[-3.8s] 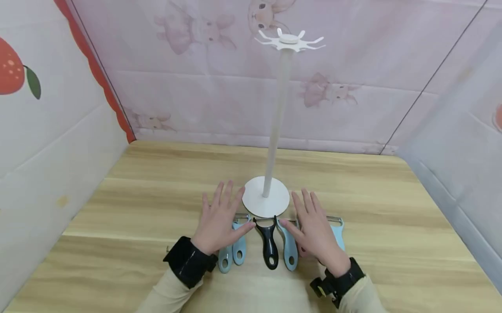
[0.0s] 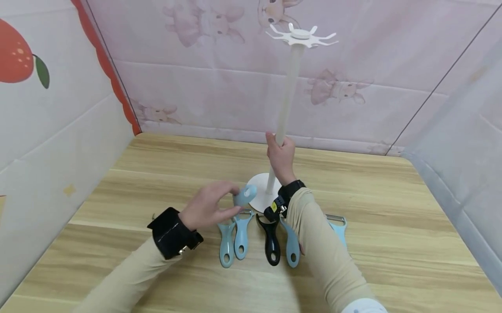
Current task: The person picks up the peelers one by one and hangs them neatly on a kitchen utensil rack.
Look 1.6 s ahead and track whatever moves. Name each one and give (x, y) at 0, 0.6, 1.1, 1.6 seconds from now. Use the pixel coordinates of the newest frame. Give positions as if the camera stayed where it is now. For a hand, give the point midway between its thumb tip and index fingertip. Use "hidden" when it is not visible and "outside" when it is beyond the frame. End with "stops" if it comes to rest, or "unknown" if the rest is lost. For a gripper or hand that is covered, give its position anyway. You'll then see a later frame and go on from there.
light blue peeler: (244, 197) (254, 160) (270, 112) (277, 83)
left hand: (238, 202) (252, 165) (267, 124) (274, 93)

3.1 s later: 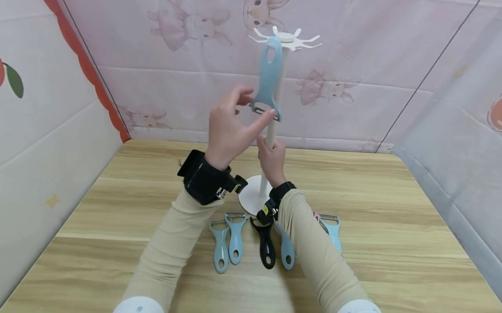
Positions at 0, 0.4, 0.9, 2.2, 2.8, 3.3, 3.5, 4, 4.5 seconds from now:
pale teal peeler: (220, 247) (220, 247) (220, 247) (221, 251) (220, 256) (227, 226) (228, 220) (231, 186) (230, 159)
left hand: (261, 102) (250, 119) (243, 175) (220, 237) (214, 245) (225, 229) (228, 221) (228, 189) (230, 163)

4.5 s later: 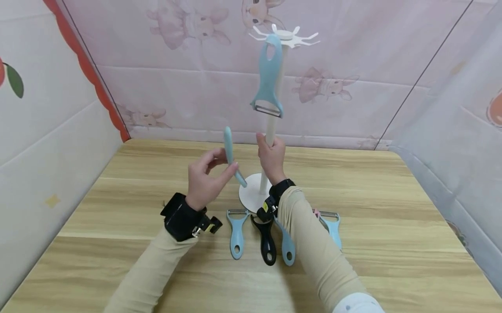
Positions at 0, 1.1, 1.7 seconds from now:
pale teal peeler: (231, 156) (235, 81) (247, 66)
left hand: (230, 160) (236, 88) (247, 74)

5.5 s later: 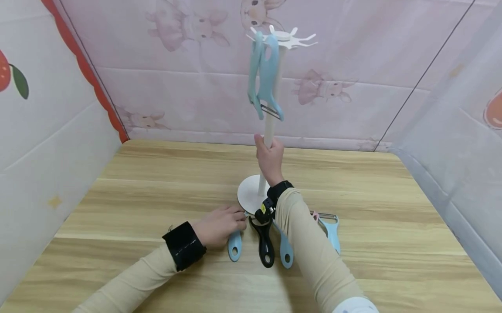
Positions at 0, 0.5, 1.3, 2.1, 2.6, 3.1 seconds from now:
light blue peeler: (235, 241) (235, 240) (238, 216) (235, 177) (227, 145) (222, 119)
left hand: (234, 227) (233, 228) (233, 210) (234, 179) (226, 145) (221, 119)

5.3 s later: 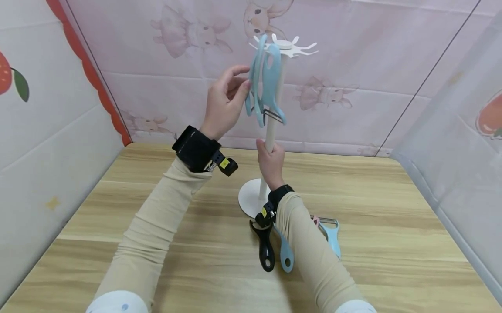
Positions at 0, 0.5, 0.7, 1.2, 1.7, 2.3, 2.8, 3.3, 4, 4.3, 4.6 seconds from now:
black peeler: (265, 244) (265, 244) (265, 244) (265, 244) (265, 244) (265, 245) (256, 249) (249, 251) (245, 235) (245, 214) (246, 200)
left hand: (247, 77) (240, 95) (237, 109) (244, 171) (251, 225) (258, 241) (251, 242) (243, 242) (240, 233) (244, 216) (246, 202)

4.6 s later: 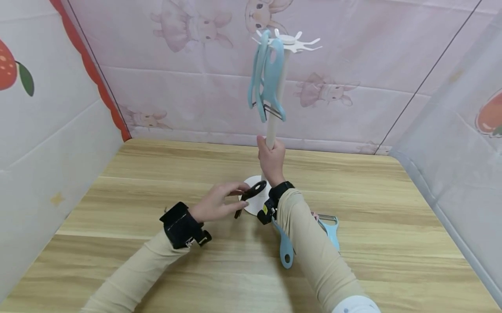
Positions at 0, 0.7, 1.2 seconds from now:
black peeler: (247, 196) (226, 141) (221, 106)
left hand: (246, 198) (224, 142) (220, 108)

